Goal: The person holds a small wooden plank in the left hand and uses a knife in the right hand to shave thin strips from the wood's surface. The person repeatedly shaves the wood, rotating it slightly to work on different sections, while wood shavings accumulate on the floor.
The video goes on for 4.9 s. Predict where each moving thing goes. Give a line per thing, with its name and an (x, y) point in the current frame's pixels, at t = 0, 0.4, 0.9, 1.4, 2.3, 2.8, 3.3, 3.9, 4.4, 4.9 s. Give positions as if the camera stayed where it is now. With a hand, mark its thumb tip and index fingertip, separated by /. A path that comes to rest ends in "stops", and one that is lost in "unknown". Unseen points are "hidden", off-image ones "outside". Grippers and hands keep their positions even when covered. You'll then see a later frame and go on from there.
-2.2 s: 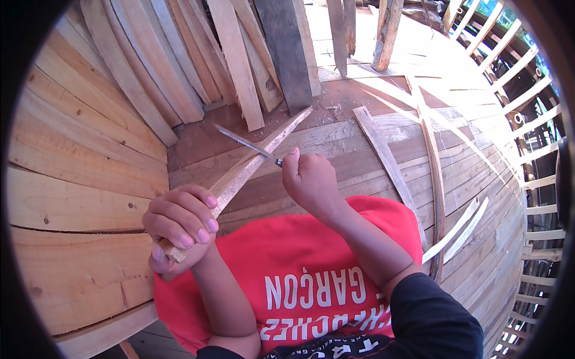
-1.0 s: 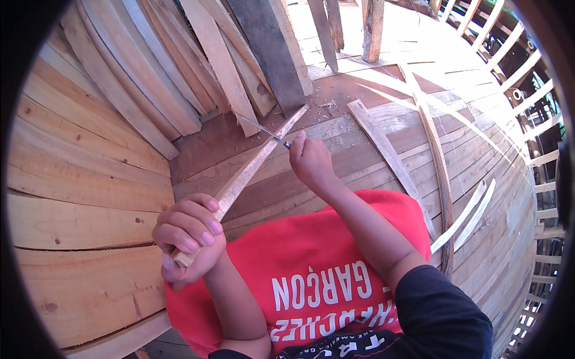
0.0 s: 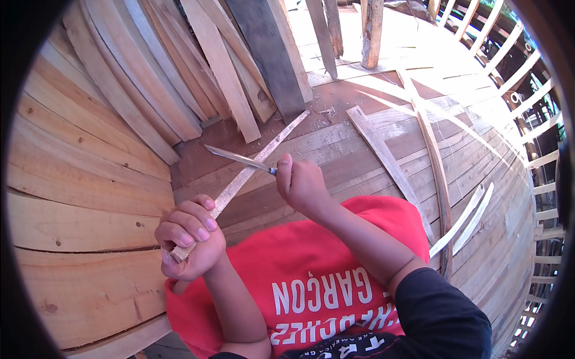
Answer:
narrow wooden plank: (243, 178) (250, 176) (248, 173) (243, 177) (247, 172) (248, 172) (260, 169) (256, 163) (232, 192) (233, 186)
knife with steel blade: (246, 161) (264, 141) (276, 132) (248, 151) (253, 160) (241, 158) (285, 127) (282, 129) (257, 156) (254, 155)
left hand: (167, 254)/(189, 245) (171, 254)/(195, 244) (165, 251)/(196, 238) (166, 254)/(195, 240) (167, 246)/(193, 234) (166, 245)/(193, 235) (178, 247)/(209, 234) (186, 227)/(207, 223) (135, 291)/(153, 279) (134, 289)/(149, 270)
right hand: (287, 154)/(290, 175) (296, 144)/(296, 165) (298, 139)/(297, 162) (282, 153)/(286, 173) (286, 151)/(290, 173) (286, 150)/(291, 174) (312, 135)/(313, 154) (305, 132)/(308, 153) (276, 153)/(293, 184) (275, 154)/(293, 184)

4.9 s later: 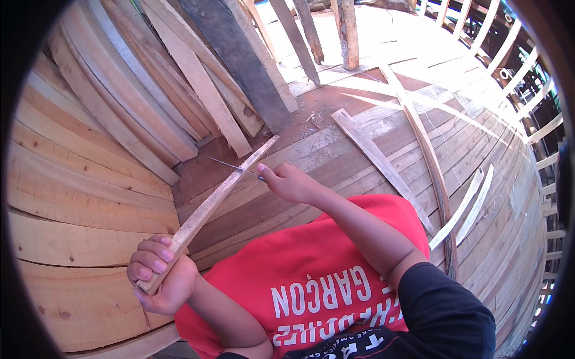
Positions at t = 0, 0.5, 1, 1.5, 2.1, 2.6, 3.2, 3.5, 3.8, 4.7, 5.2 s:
narrow wooden plank: (216, 198) (216, 202) (208, 209) (206, 209) (204, 212) (210, 204) (214, 199) stops
knife with steel blade: (241, 169) (238, 166) (215, 179) (261, 149) (225, 169) (235, 160) (234, 161) (236, 162) (236, 161) stops
left hand: (137, 290)/(149, 273) (137, 293)/(159, 273) (142, 292)/(160, 275) (141, 293)/(163, 270) (141, 297)/(163, 275) (135, 291)/(152, 270) (131, 289)/(146, 270) stops
right hand: (259, 166)/(280, 192) (256, 172)/(271, 187) (242, 187)/(263, 201) (273, 166)/(284, 179) (251, 178)/(268, 193) (252, 173)/(267, 184) (252, 174)/(267, 186) (252, 180)/(266, 191) (253, 174)/(267, 188) (252, 173)/(268, 187) (253, 172)/(268, 183)

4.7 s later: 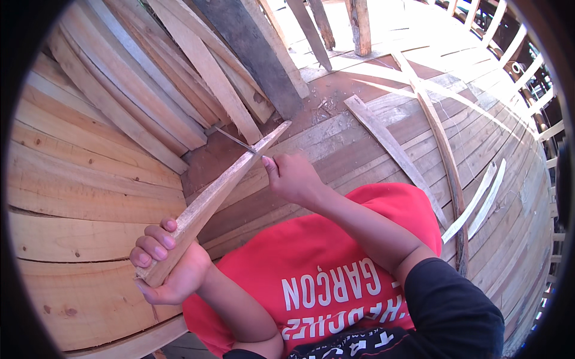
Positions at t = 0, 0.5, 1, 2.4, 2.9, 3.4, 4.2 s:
narrow wooden plank: (219, 190) (222, 189) (221, 192) (245, 192) (240, 197) (234, 199) (237, 189)
knife with steel blade: (245, 145) (248, 145) (236, 155) (261, 144) (250, 158) (256, 151) (257, 144)
left hand: (138, 282)/(149, 263) (140, 284)/(149, 264) (141, 292)/(154, 268) (168, 309)/(191, 278) (175, 310)/(202, 290) (162, 299)/(192, 285) (152, 294)/(175, 275)
right hand: (263, 160)/(279, 175) (264, 159)/(279, 171) (264, 158)/(279, 174) (286, 142)/(296, 164) (284, 153)/(298, 172) (286, 149)/(300, 169) (281, 146)/(287, 168)

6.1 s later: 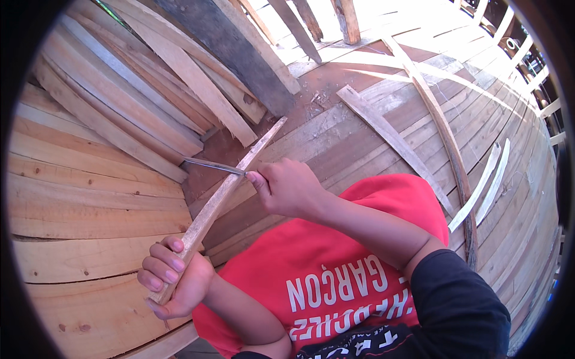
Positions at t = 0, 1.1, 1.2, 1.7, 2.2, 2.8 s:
narrow wooden plank: (220, 196) (222, 192) (221, 197) (227, 194) (226, 203) (218, 212)
knife with steel blade: (225, 168) (238, 149) (222, 170) (242, 147) (231, 180) (284, 136)
left hand: (146, 305)/(157, 285) (145, 301)/(156, 281) (146, 305)/(158, 285) (150, 304)/(169, 288) (166, 305)/(187, 301) (164, 304)/(194, 294)
right hand: (256, 167)/(275, 182) (258, 164)/(276, 177) (251, 171)/(271, 185) (268, 153)/(285, 169) (267, 163)/(284, 181) (305, 133)/(314, 144)

